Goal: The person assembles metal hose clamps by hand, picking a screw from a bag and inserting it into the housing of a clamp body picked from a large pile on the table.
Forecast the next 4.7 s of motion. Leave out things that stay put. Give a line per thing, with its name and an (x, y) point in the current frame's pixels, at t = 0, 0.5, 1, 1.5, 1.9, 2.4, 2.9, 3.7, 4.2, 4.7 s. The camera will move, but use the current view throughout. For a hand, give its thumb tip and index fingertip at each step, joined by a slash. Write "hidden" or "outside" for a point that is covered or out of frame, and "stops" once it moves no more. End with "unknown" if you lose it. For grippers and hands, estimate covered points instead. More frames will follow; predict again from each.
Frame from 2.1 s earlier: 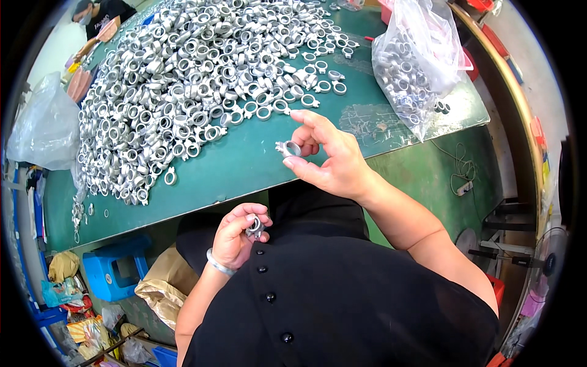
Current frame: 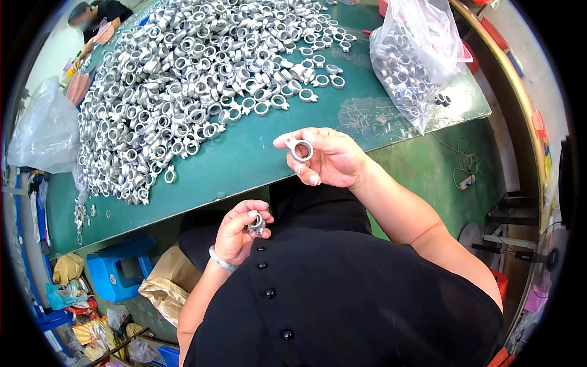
silver clamp ring: (301, 150) (306, 152) (308, 153) (309, 147) (315, 135) (306, 122) (304, 119) (389, 24) (307, 98) (304, 104)
right hand: (307, 128)/(278, 142) (308, 132)/(281, 150) (310, 133)/(285, 151) (316, 126)/(289, 140) (324, 115)/(296, 122) (321, 110)/(296, 105) (321, 114)/(302, 101) (408, 27)/(393, 5) (324, 99)/(309, 73) (322, 104)/(306, 82)

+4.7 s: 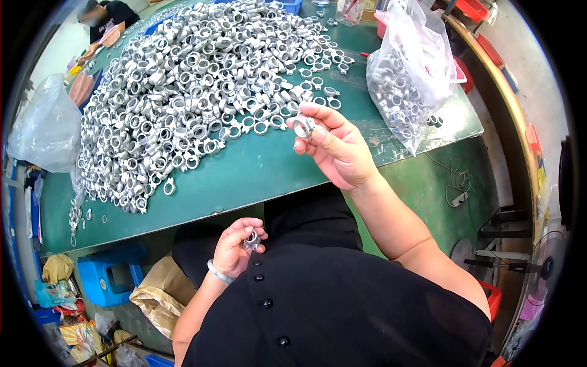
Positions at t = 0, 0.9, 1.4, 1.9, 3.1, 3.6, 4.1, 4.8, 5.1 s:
silver clamp ring: hidden (305, 115) (287, 147) (270, 184) (267, 186) (273, 176) (271, 175) (257, 223) hidden
left hand: (248, 228)/(256, 222) (250, 229)/(256, 220) (257, 224)/(266, 216) (252, 220)/(262, 214) (252, 223)/(260, 217) (251, 223)/(260, 217) (254, 224)/(262, 219) (241, 208)/(269, 210) (252, 219)/(264, 213)
right hand: (320, 127)/(305, 106) (309, 123)/(315, 108) (290, 158)/(284, 140) (270, 196)/(264, 177) (273, 198)/(262, 158) (283, 183)/(265, 162) (281, 177)/(264, 168) (267, 203)/(256, 182) (285, 128)/(283, 118)

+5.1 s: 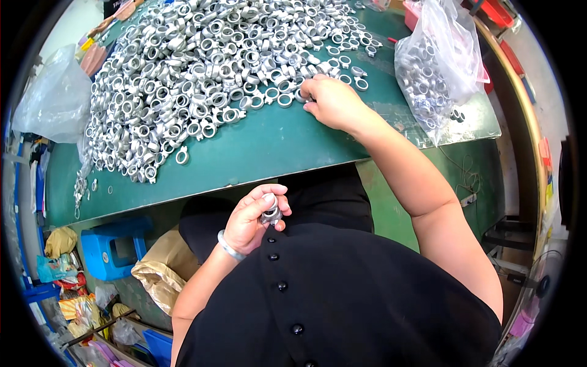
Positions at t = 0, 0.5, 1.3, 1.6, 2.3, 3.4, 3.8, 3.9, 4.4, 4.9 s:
bunch of silver clamp rings: (271, 215) (268, 215) (265, 207) (267, 200) (267, 201) (276, 202) stops
silver clamp ring: (302, 95) (305, 110) (288, 156) (280, 174) (280, 174) (284, 172) (286, 169) (286, 168) (284, 168) (281, 174)
left hand: (268, 194)/(282, 189) (266, 196)/(278, 190) (264, 187)/(274, 183) (266, 172)/(280, 176) (266, 169)/(279, 183) (273, 176)/(289, 179) (269, 174)/(287, 177) (268, 175)/(287, 176) (264, 172)/(287, 177) (259, 168)/(283, 176)
right hand: (308, 104)/(307, 94) (304, 120)/(306, 102) (293, 166)/(284, 134) (285, 180)/(272, 155) (289, 177)/(274, 149) (295, 180)/(281, 149) (298, 179)/(285, 156) (298, 178)/(284, 155) (291, 178)/(276, 151) (288, 181)/(278, 137)

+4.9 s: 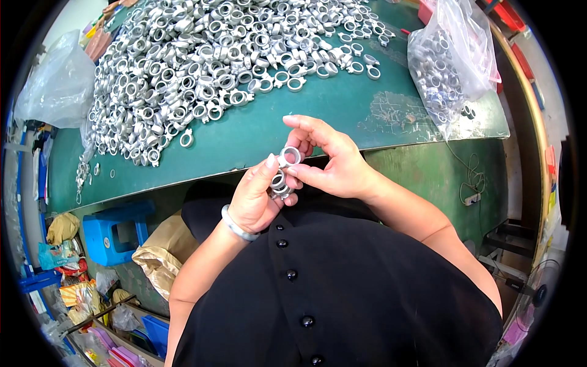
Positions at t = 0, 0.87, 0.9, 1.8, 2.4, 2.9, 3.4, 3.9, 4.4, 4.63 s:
bunch of silver clamp rings: (279, 185) (274, 184) (274, 185) (139, 251) hidden hidden hidden hidden hidden hidden
silver clamp ring: (295, 83) (295, 83) (295, 83) (295, 84) (289, 104) (286, 121) (293, 128) (304, 130) (306, 136) (300, 144)
left hand: (266, 152)/(291, 161) (258, 157)/(285, 162) (259, 158)/(285, 162) (125, 245)/(132, 237) (169, 258)/(177, 255) (157, 265)/(156, 263) (161, 209)/(158, 203) (201, 182)/(202, 177) (216, 181)/(220, 178) (234, 168)/(252, 163)
right hand: (296, 167)/(288, 120) (299, 170)/(285, 130) (299, 170)/(286, 131) (297, 98)/(299, 84) (298, 112)/(291, 80) (291, 134)/(293, 75) (301, 141)/(293, 91) (316, 132)/(298, 114) (323, 135)/(299, 120) (313, 144)/(293, 129)

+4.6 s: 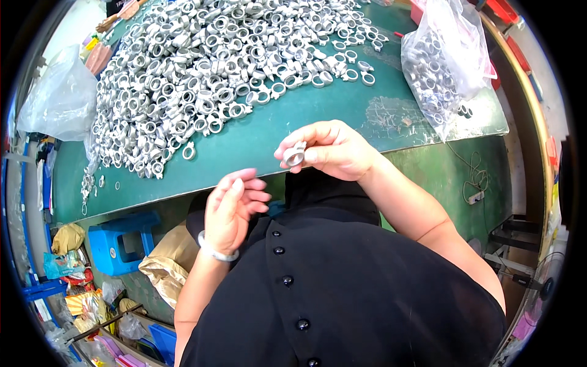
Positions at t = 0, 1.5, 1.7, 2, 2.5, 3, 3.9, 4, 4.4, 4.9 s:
silver clamp ring: (294, 155) (274, 204) stops
silver clamp ring: hidden (319, 115) (320, 120) (326, 120) (467, 33) hidden hidden hidden hidden hidden
silver clamp ring: (368, 79) (368, 79) (368, 79) (368, 79) (368, 79) (367, 78) (331, 116) (330, 118) (326, 124) (321, 130)
left hand: (234, 179)/(253, 174) (268, 186)/(281, 185) (270, 186)/(283, 186) (270, 185)/(284, 188) (268, 189)/(280, 190) stops
right hand: (309, 153)/(289, 140) (323, 127)/(325, 81) (321, 132)/(326, 88) (326, 132)/(334, 88) (461, 34)/(473, 26) (365, 85)/(376, 74) (331, 130)/(336, 111) (330, 132)/(334, 113) (323, 138)/(331, 104) (324, 145)/(326, 101)

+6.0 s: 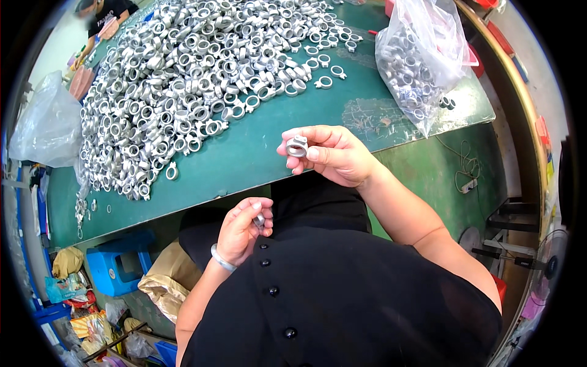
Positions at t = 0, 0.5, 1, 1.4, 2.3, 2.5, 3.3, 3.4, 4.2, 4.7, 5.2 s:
silver clamp ring: (260, 221) (260, 221) (271, 216) (269, 218) (272, 199) (271, 198) (262, 209) (262, 210) hidden hidden hidden
silver clamp ring: (297, 147) (298, 150) (282, 181) (272, 207) (269, 197) (268, 196) (264, 198) (263, 199) hidden hidden hidden
silver clamp ring: (325, 83) (325, 83) (325, 83) (325, 81) (315, 120) (312, 125) (291, 163) (290, 166) (286, 174) (281, 186) (278, 183)
left hand: (256, 203)/(268, 202) (256, 203)/(269, 202) (256, 191)/(281, 195) (268, 201)/(280, 190) (268, 203)/(273, 177) (269, 200)/(274, 178) (258, 195)/(269, 177) (255, 194)/(268, 179) (257, 194)/(273, 187) (264, 190)/(279, 190) (268, 195)/(276, 185)
right hand: (310, 151)/(287, 135) (314, 145)/(285, 140) (292, 178)/(272, 177) (326, 88)/(323, 74) (318, 126)/(314, 112) (316, 131)/(311, 118) (298, 171)/(287, 142) (295, 175)/(284, 141) (291, 183)/(275, 146) (287, 194)/(272, 156) (288, 189)/(272, 153)

